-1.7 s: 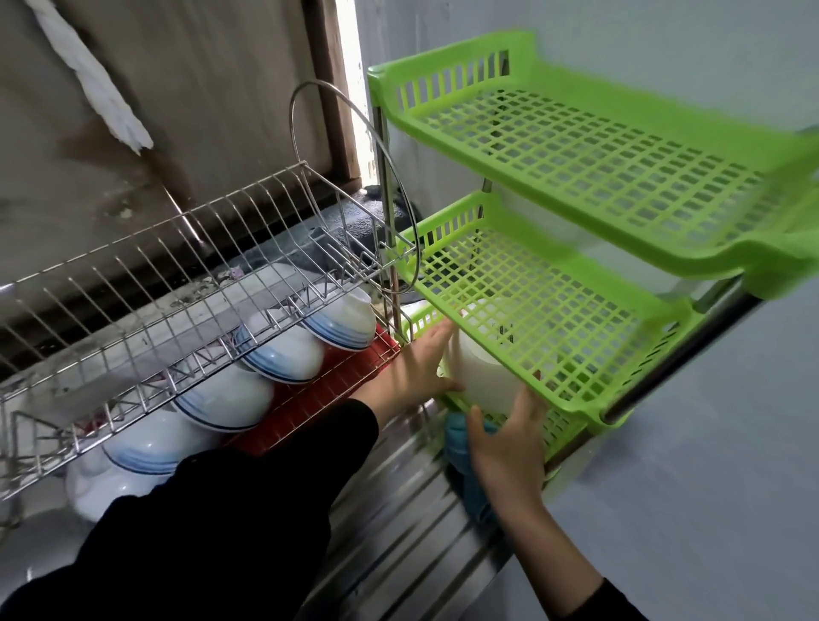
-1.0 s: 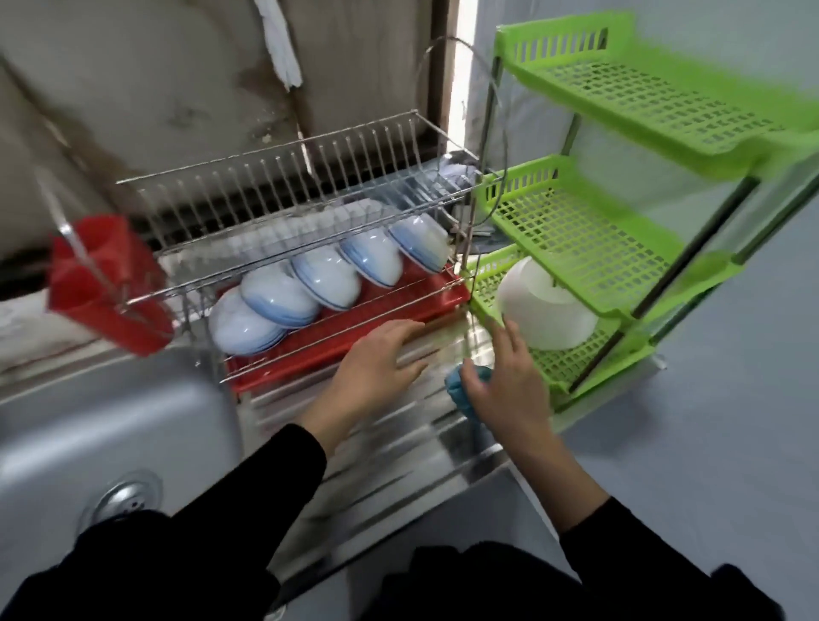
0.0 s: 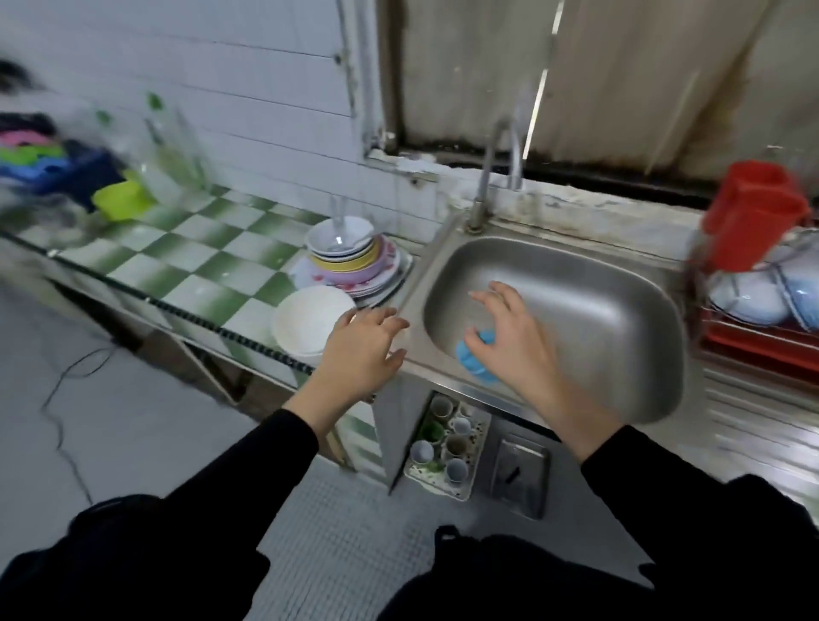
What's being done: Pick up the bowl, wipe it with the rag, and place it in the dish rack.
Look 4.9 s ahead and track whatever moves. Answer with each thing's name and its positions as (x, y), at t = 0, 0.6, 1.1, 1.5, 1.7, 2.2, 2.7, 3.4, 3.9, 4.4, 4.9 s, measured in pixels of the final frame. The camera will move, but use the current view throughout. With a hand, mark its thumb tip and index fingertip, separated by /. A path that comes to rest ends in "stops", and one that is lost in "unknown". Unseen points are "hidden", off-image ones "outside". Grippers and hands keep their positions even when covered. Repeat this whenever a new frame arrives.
large white bowl: (312, 320) (312, 320) (322, 313) (320, 315) (319, 314) (315, 307) (299, 282) (294, 275) (289, 268) (278, 239) (277, 233)
blue rag: (475, 357) (380, 298) (376, 308) (373, 310) (370, 314) (370, 307) (362, 280) (355, 280) (352, 277) (343, 266) (341, 263)
left hand: (406, 346)/(409, 314) (320, 304)/(312, 278) (325, 347)/(284, 289) (321, 347)/(290, 292) (321, 341)/(292, 290) (318, 339)/(291, 278) (303, 324)/(265, 252) (301, 315)/(276, 239) (294, 322)/(278, 236) (280, 297)/(269, 215) (285, 291)/(265, 210)
right hand: (467, 328)/(471, 295) (347, 294)/(335, 254) (351, 322)/(319, 282) (354, 330)/(315, 282) (349, 333)/(310, 284) (353, 322)/(312, 272) (336, 295)/(301, 235) (333, 288)/(311, 231) (330, 277)/(313, 225) (320, 263)/(309, 206) (318, 258)/(311, 200)

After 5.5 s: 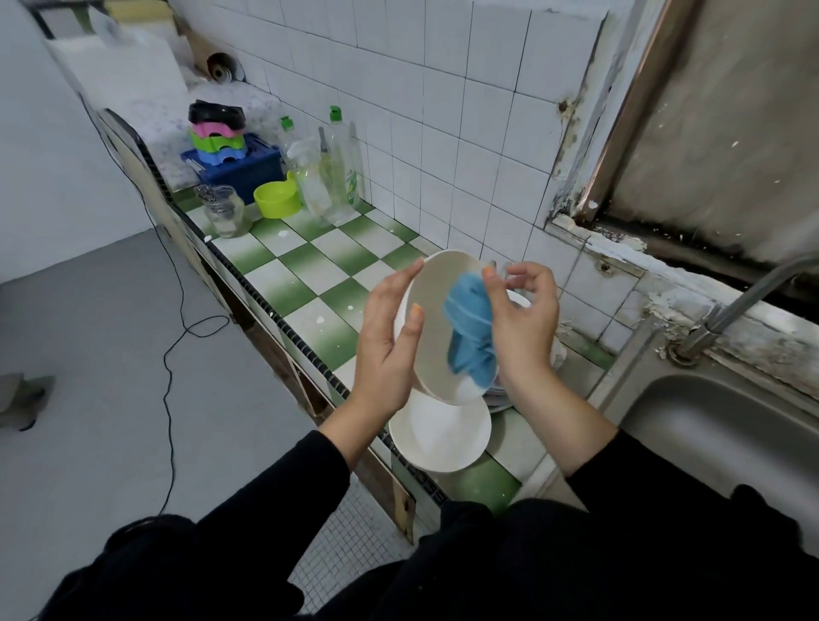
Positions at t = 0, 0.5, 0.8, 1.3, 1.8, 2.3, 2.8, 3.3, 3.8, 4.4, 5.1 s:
large white bowl: (442, 328) (444, 325) (416, 319) (432, 315) (421, 319) (406, 324) (395, 330) (395, 339) (398, 332) (381, 339) (406, 317)
blue rag: (471, 328) (417, 334) (414, 326) (403, 327) (398, 362) (408, 372) (418, 366) (412, 360) (400, 345) (413, 353) (366, 342)
left hand: (420, 304)/(425, 264) (398, 281)/(409, 252) (369, 280)/(379, 258) (369, 267)/(384, 244) (349, 262)/(374, 245) (328, 263)/(356, 245) (320, 268)/(351, 253) (322, 282)/(350, 261) (326, 273)/(353, 257) (314, 261)/(349, 258) (328, 256)/(354, 239)
right hand: (471, 275)/(488, 266) (389, 317)/(386, 289) (411, 320)/(395, 299) (372, 319)/(358, 292) (372, 365)/(355, 335) (391, 375)/(373, 356) (422, 355)/(387, 353) (424, 344)/(391, 353) (395, 343)/(366, 333) (410, 348)/(384, 354) (340, 306)/(339, 288)

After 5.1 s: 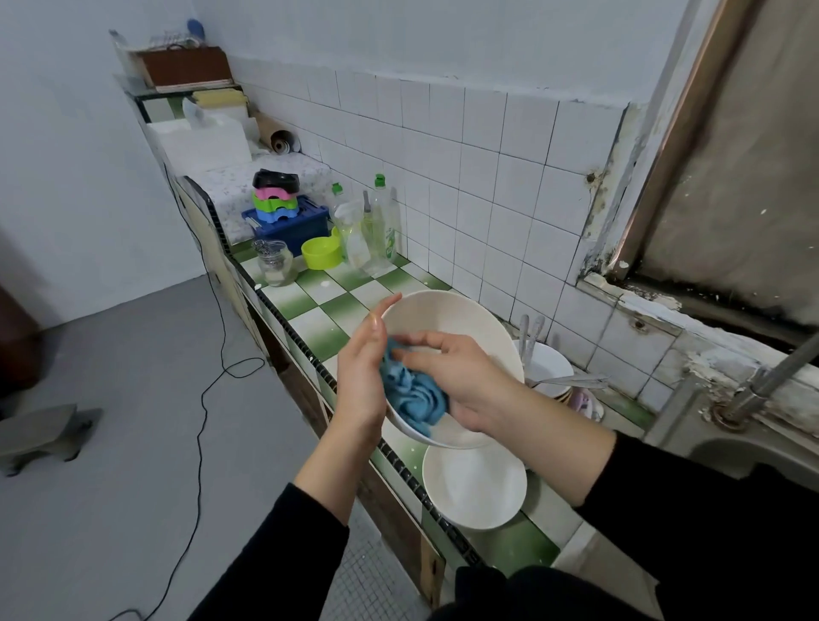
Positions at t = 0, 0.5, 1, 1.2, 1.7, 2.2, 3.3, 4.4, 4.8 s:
large white bowl: (450, 368) (447, 359) (439, 366) (435, 378) (433, 405) (446, 407) (459, 368) (456, 371) (454, 364)
blue rag: (412, 389) (397, 357) (435, 399) (481, 393) (470, 381) (433, 357) (433, 360) (415, 356) (421, 338)
left hand: (383, 311)/(406, 296) (376, 317)/(389, 298) (372, 292)/(404, 290) (379, 294)/(411, 306) (386, 323)/(423, 339) (391, 323)/(426, 345) (396, 298)/(420, 286) (387, 304)/(411, 280) (387, 294)/(412, 276)
right hand: (390, 355)/(390, 339) (384, 329)/(389, 310) (398, 386)/(382, 378) (451, 412)/(427, 417) (449, 376)/(425, 384) (428, 357)/(397, 364) (421, 325)/(416, 309) (413, 322)/(412, 302) (420, 306)/(423, 290)

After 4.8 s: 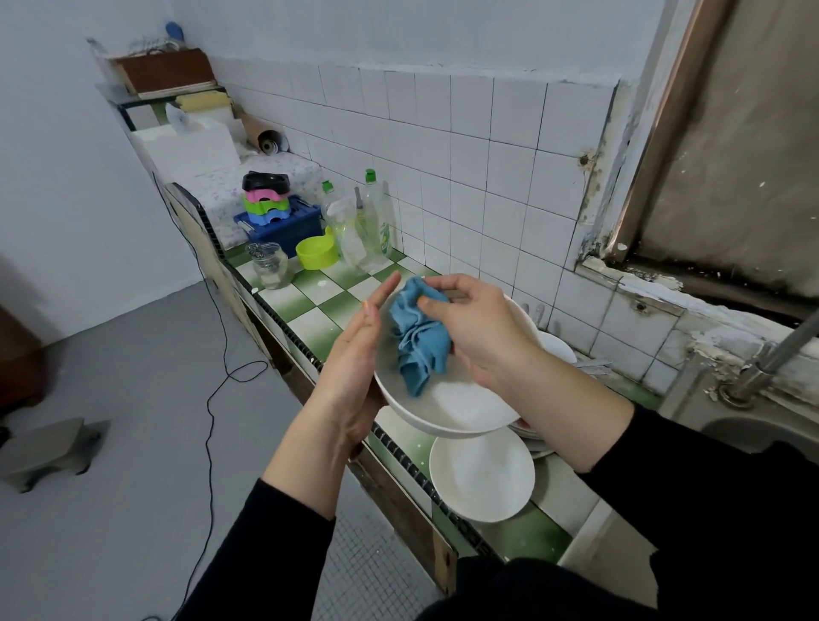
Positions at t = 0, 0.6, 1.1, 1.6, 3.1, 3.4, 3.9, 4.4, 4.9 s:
large white bowl: (453, 361) (437, 368) (429, 382) (420, 361) (435, 362) (409, 374) (440, 368) (436, 346) (457, 354)
blue rag: (418, 335) (417, 412) (414, 354) (432, 408) (407, 384) (425, 390) (484, 294) (478, 282) (479, 307)
left hand: (380, 294)/(405, 274) (359, 296)/(393, 279) (355, 298)/(391, 291) (348, 293)/(380, 283) (374, 299)/(392, 279) (344, 315)/(361, 302) (413, 371)/(397, 314) (430, 342)/(411, 290) (430, 335)/(435, 299)
right hand: (415, 303)/(417, 287) (386, 399)/(372, 385) (415, 359)/(389, 362) (407, 413)/(378, 414) (381, 368)/(366, 353) (430, 440)/(392, 395) (492, 338)/(462, 286) (457, 343)/(460, 260) (452, 322)/(460, 291)

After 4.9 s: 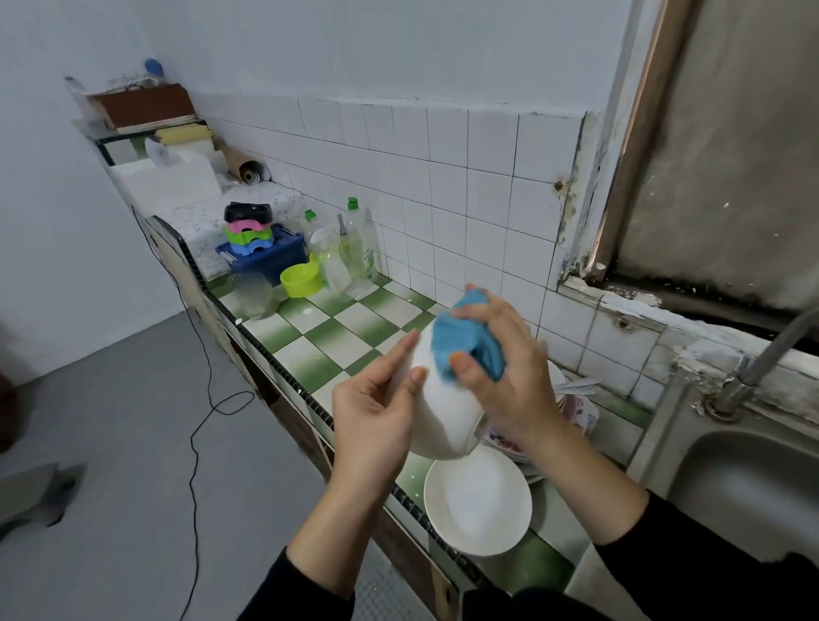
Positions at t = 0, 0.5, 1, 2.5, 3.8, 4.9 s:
large white bowl: (445, 391) (438, 383) (436, 379) (450, 298) (450, 340) (429, 301)
blue rag: (465, 342) (442, 354) (451, 350) (532, 343) (465, 320) (494, 281)
left hand: (418, 370)/(420, 335) (420, 379)/(410, 332) (413, 369)/(400, 327) (379, 320)/(364, 277) (408, 338)/(408, 301) (366, 311)/(358, 273)
right hand: (439, 359)/(445, 325) (434, 362)/(421, 330) (443, 349)/(436, 316) (545, 321)/(557, 293) (455, 325)/(443, 294) (483, 285)/(475, 241)

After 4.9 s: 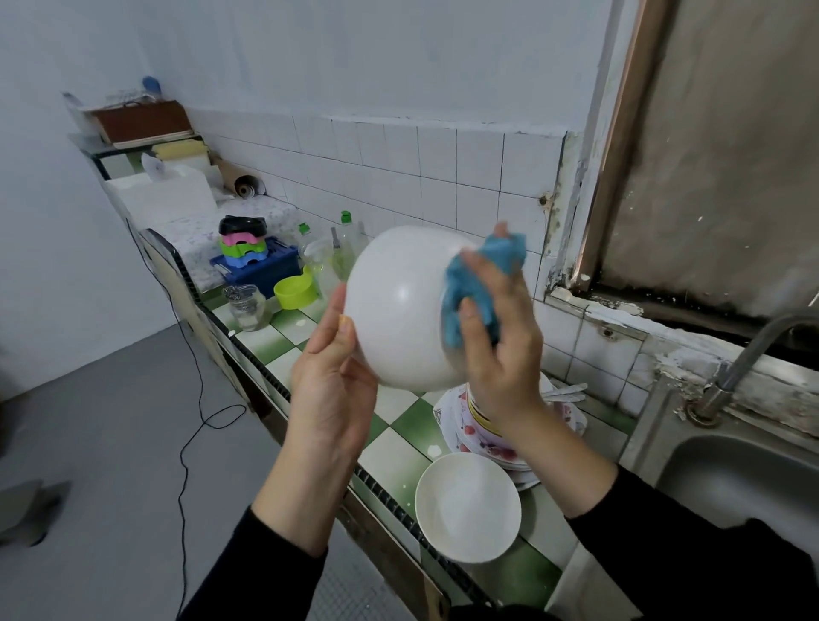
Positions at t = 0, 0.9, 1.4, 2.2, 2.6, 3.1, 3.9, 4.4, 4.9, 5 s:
large white bowl: (416, 309) (427, 280) (411, 291) (426, 359) (415, 335) (414, 323) (420, 329) (433, 375) (440, 346) (433, 344)
blue rag: (476, 289) (513, 331) (497, 318) (469, 298) (499, 356) (471, 377) (507, 305) (487, 301) (491, 324) (466, 359)
left hand: (356, 318)/(348, 283) (335, 276)/(335, 248) (425, 325)/(340, 233) (427, 377)/(370, 295) (403, 356)/(332, 294) (410, 335)/(338, 284) (410, 357)/(356, 280) (446, 419)/(415, 314) (402, 308)/(401, 294) (394, 291)/(391, 288)
right hand: (466, 294)/(458, 252) (508, 317)/(537, 269) (505, 289)/(504, 248) (459, 287)/(445, 257) (501, 323)/(494, 293) (448, 378)/(459, 331) (494, 305)/(490, 249) (477, 297)/(464, 273) (484, 312)/(490, 289) (466, 345)/(474, 314)

